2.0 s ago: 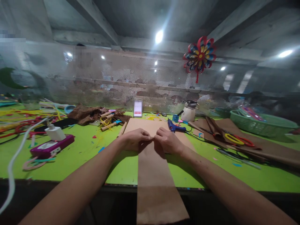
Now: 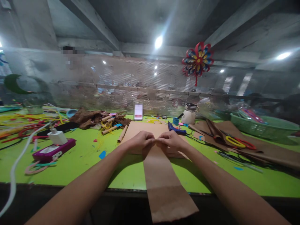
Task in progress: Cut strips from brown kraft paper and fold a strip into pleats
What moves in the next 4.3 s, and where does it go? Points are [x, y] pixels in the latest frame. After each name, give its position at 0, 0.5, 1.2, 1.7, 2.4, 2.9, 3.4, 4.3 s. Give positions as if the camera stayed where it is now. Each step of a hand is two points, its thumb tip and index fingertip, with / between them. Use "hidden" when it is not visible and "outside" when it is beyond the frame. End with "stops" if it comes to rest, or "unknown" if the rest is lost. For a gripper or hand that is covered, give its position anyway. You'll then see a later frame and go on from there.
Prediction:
brown kraft paper strip: [162, 175] [163, 179] [165, 178] [156, 181] [153, 180] [160, 180] [157, 178] [142, 169]
left hand: [155, 141]/[154, 144] [156, 143]/[152, 148] [153, 144]/[152, 149] [155, 144]/[154, 150] [156, 144]/[152, 148] [157, 141]/[151, 146] [154, 139]/[150, 143] [153, 136]/[156, 137]
right hand: [158, 141]/[158, 144] [159, 141]/[166, 148] [160, 144]/[158, 146] [160, 145]/[161, 149] [158, 146]/[160, 149] [160, 142]/[163, 146] [164, 139]/[165, 143] [160, 142]/[160, 144]

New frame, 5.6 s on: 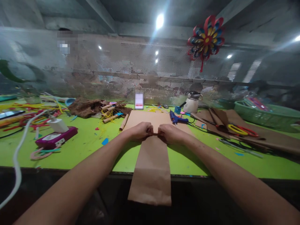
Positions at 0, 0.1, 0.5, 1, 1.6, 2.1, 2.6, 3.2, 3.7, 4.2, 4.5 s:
brown kraft paper strip: [152, 165] [152, 165] [151, 164] [153, 165] [153, 163] [160, 162] [166, 164] [165, 166] [168, 164] [168, 161] [168, 160]
left hand: [150, 134]/[152, 135] [149, 135]/[152, 135] [145, 135]/[151, 136] [149, 133]/[148, 136] [149, 134]/[148, 136] [147, 134]/[149, 135] [157, 130]/[151, 135] [159, 132]/[158, 135] [159, 131]/[158, 133] [156, 131]/[153, 134] [158, 129]/[158, 133]
right hand: [162, 136]/[160, 136] [162, 137]/[161, 137] [162, 136]/[161, 136] [161, 135]/[160, 136] [161, 136]/[162, 137] [161, 136]/[161, 137] [161, 130]/[160, 133] [161, 130]/[164, 135] [162, 130]/[161, 133] [163, 128]/[163, 133] [163, 127]/[162, 130]

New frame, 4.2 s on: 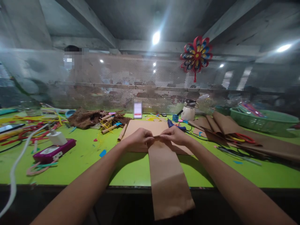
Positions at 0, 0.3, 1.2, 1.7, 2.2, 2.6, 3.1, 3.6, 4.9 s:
brown kraft paper strip: [167, 172] [167, 171] [172, 175] [168, 176] [170, 172] [165, 172] [167, 171] [167, 173] [163, 176]

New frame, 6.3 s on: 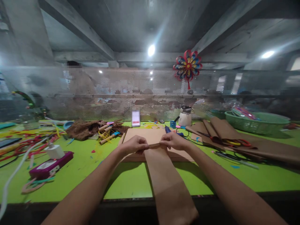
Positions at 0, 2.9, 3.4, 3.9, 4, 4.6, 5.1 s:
brown kraft paper strip: [165, 180] [164, 164] [162, 165] [161, 166] [159, 173] [152, 178] [154, 172]
left hand: [151, 147]/[146, 150] [149, 157]/[149, 155] unknown

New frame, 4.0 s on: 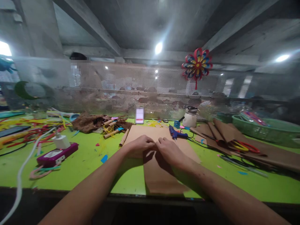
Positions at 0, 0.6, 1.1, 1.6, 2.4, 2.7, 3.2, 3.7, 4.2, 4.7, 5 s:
brown kraft paper strip: [162, 171] [155, 176] [157, 170] [159, 169] [156, 170] [160, 170] [157, 174] [163, 174] [167, 174] stops
left hand: [155, 146]/[153, 151] [156, 144]/[149, 148] [157, 141]/[155, 145] [156, 141]/[157, 143] [155, 143]/[154, 147] [156, 144]/[154, 148] [157, 144]/[154, 149] [156, 146]/[152, 149] [157, 145]/[153, 150] [157, 148]/[152, 153] [158, 150]/[153, 153]
right hand: [160, 149]/[158, 148] [159, 145]/[158, 145] [160, 142]/[161, 145] [162, 141]/[159, 140] [161, 140]/[161, 142] [161, 140]/[163, 144] [161, 144]/[159, 145] [162, 141]/[164, 147] [164, 141]/[169, 147] [163, 147]/[164, 150] [162, 145]/[163, 149]

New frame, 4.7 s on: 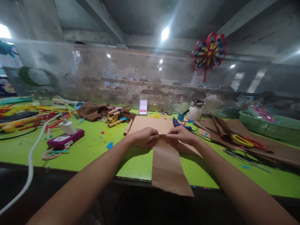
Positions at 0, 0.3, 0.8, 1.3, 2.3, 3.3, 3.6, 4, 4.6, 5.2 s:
brown kraft paper strip: [168, 164] [168, 163] [168, 165] [185, 168] [161, 171] [161, 168] [161, 168] [161, 169] [170, 172] [162, 170]
left hand: [161, 138]/[155, 143] [161, 139]/[156, 142] [162, 136]/[154, 139] [164, 134]/[159, 142] [160, 140]/[160, 142] [153, 142]/[157, 142] [151, 142]/[156, 142] [154, 143]/[156, 143] [154, 141]/[160, 140] [162, 137]/[159, 141]
right hand: [167, 137]/[167, 140] [165, 135]/[166, 139] [168, 133]/[171, 137] [177, 129]/[168, 126] [163, 141]/[163, 142] [167, 143]/[167, 143] [168, 144]/[169, 144] [169, 143]/[168, 144] [168, 142]/[168, 143] [166, 137]/[164, 138]

